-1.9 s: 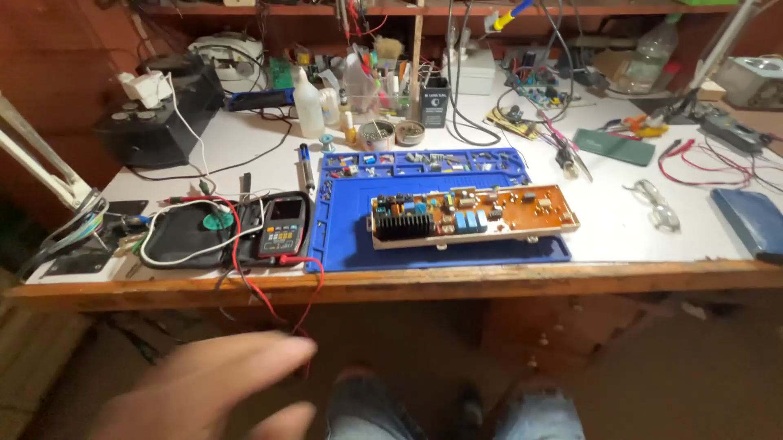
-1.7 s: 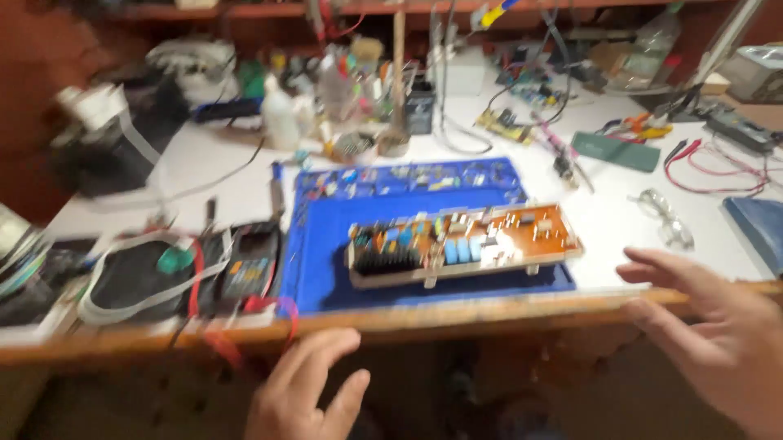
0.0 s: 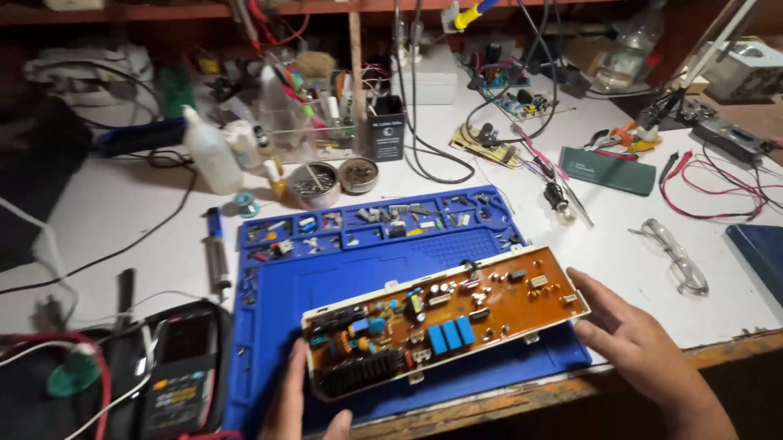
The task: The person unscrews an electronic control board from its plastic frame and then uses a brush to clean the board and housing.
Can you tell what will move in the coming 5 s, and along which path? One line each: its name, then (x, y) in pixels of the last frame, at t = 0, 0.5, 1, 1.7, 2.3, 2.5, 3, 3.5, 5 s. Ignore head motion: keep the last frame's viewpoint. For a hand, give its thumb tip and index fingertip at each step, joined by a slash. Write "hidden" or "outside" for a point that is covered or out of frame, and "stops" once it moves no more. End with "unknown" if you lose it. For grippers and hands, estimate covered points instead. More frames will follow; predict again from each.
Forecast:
electronic control board in cream plastic frame: (440, 324) (444, 314) (425, 323) (417, 296) (433, 292) (439, 295) (425, 318) (418, 322) hidden
left hand: (348, 417)/(302, 345) (352, 393)/(301, 307) (298, 347)/(268, 336) (288, 298)/(276, 340) (292, 289)/(296, 318) (294, 297)/(295, 324) (328, 365)/(275, 373) (331, 398)/(281, 351) unknown
right hand: (573, 325)/(572, 270) (572, 290)/(564, 254) (573, 290)/(552, 310) (559, 274)/(552, 309) (561, 275)/(546, 288) (563, 273)/(548, 294) (569, 286)/(556, 270) (553, 328)/(541, 280) (708, 396)/(669, 393)

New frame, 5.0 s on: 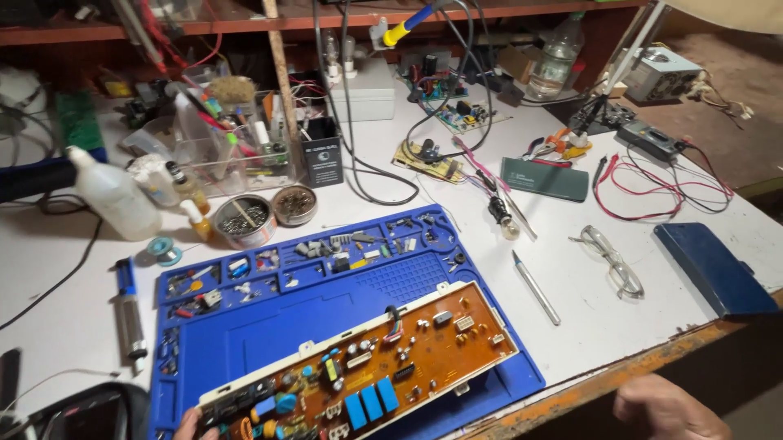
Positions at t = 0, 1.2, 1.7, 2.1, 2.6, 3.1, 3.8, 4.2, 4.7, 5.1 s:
yellow-handled screwdriver: (571, 153) (571, 153) (567, 151) (634, 115) (515, 383) (494, 385) (498, 380) (497, 380) (489, 381) (497, 377)
right hand: (647, 405)/(613, 404) (584, 136)/(588, 136) (564, 138)/(585, 137) (638, 101)/(637, 96) (515, 397)/(536, 371) (495, 396)/(509, 374) (503, 389)/(514, 367) (503, 390)/(512, 367) (489, 393)/(509, 368) (503, 404)/(513, 362)

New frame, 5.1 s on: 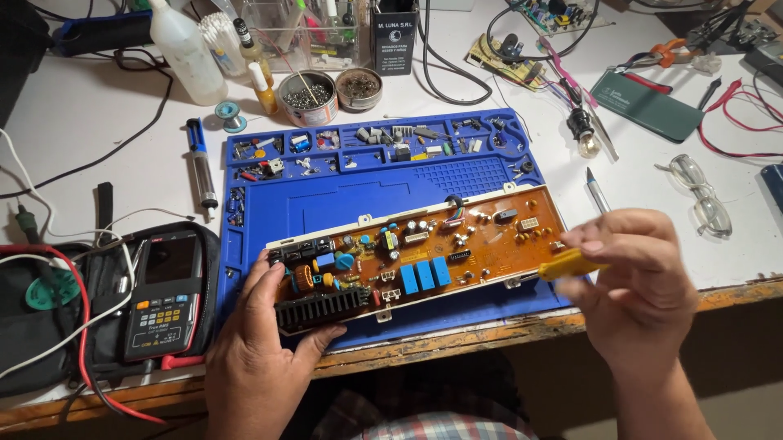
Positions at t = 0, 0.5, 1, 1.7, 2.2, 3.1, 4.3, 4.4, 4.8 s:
electronic control board in cream plastic frame: (414, 259) (413, 258) (414, 258) (415, 263) (414, 260) (413, 259) (422, 229) stops
yellow-handled screwdriver: (565, 265) (551, 262) (562, 262) (552, 272) (544, 267) (573, 259) (599, 262) stops
left hand: (339, 332)/(274, 270) (337, 334)/(276, 268) (374, 358)/(338, 310) (554, 291)/(532, 279) (570, 301)/(533, 276) (528, 292)/(523, 269) (510, 228)/(509, 210) (511, 224)/(497, 207) (516, 226)/(499, 212)
right hand: (564, 293)/(587, 253) (564, 269)/(572, 247) (588, 268)/(572, 242) (565, 314)/(557, 264) (556, 306)/(569, 259) (640, 260)/(607, 255) (561, 252)/(568, 213) stops

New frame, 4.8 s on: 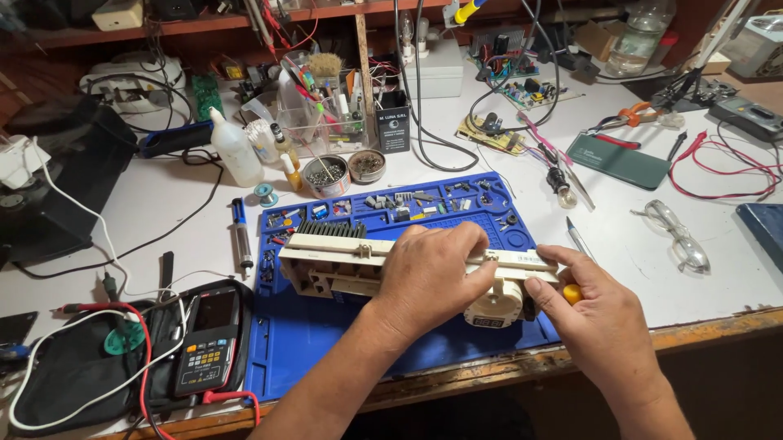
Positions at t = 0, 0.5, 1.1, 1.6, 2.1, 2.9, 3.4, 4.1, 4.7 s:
electronic control board in cream plastic frame: (416, 274) (417, 282) (418, 284) (419, 286) (418, 287) (420, 288) (418, 290) (417, 294) (417, 298)
yellow-handled screwdriver: (571, 293) (579, 202) (506, 210) (494, 211) (493, 207) (497, 206) (497, 209) (534, 259) (517, 281)
left hand: (489, 264)/(475, 254) (496, 284)/(476, 269) (494, 291)/(474, 278) (493, 292)/(475, 279) (493, 292)/(476, 280) (494, 293)/(475, 284) (493, 294)/(476, 287) (493, 302)/(475, 285) (484, 305)/(474, 289)
right hand: (534, 285)/(536, 255) (590, 172)/(594, 159) (505, 181)/(490, 169) (500, 191)/(480, 175) (503, 183)/(485, 171) (504, 190)/(486, 168) (510, 192)/(487, 172) (511, 278)/(500, 275) (515, 295)/(503, 296)

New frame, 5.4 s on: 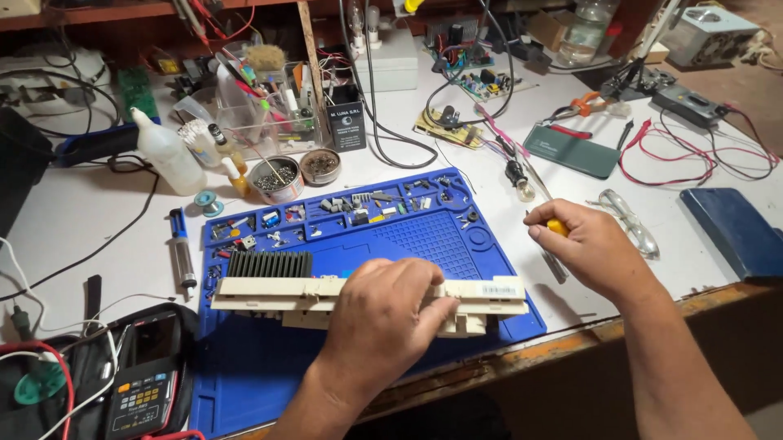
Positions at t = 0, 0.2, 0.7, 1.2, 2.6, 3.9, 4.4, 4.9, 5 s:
electronic control board in cream plastic frame: (367, 299) (364, 273) (373, 292) (364, 349) (359, 327) hidden (375, 327) (391, 304) (386, 308)
yellow-handled screwdriver: (554, 227) (557, 243) (535, 271) (530, 277) (544, 292) hidden hidden hidden hidden
left hand: (454, 301)/(432, 291) (450, 245)/(427, 247) (466, 287)/(435, 289) (450, 402)/(431, 373) (461, 338)/(438, 339) (225, 418)/(191, 363) (232, 372)/(236, 340) (226, 373)/(211, 319) (224, 374)/(209, 320)
right hand: (536, 231)/(529, 231) (537, 246)/(531, 247) (518, 271)/(516, 265) (508, 282)/(508, 270) (526, 287)/(524, 274) unknown

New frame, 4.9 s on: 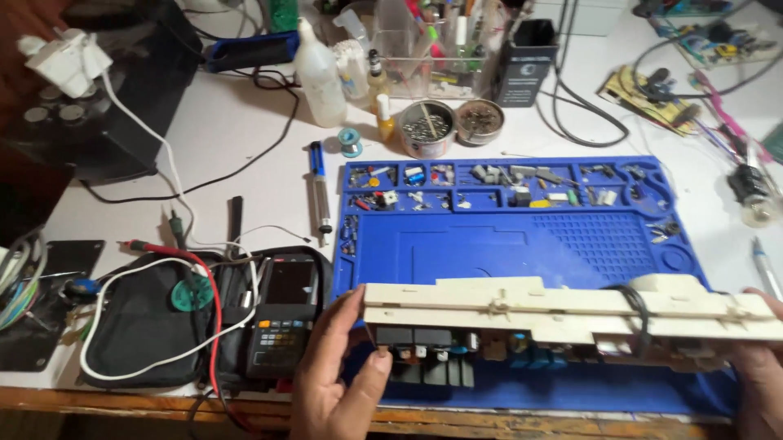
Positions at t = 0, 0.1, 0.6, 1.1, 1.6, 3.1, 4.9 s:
electronic control board in cream plastic frame: (563, 324) (558, 329) (554, 337) (545, 331) (534, 333) (540, 362) (548, 347)
left hand: (380, 358)/(365, 289) (378, 358)/(362, 289) (387, 367)/(373, 296) (378, 338)/(355, 287) (358, 339)/(345, 282) (364, 417)/(373, 312) (369, 327)/(379, 318)
right hand: (725, 331)/(744, 295) (730, 336)/(745, 296) (760, 346)/(745, 307) (754, 353)/(714, 304) (740, 362)/(733, 298) (722, 394)/(719, 344) (699, 356)/(690, 314)

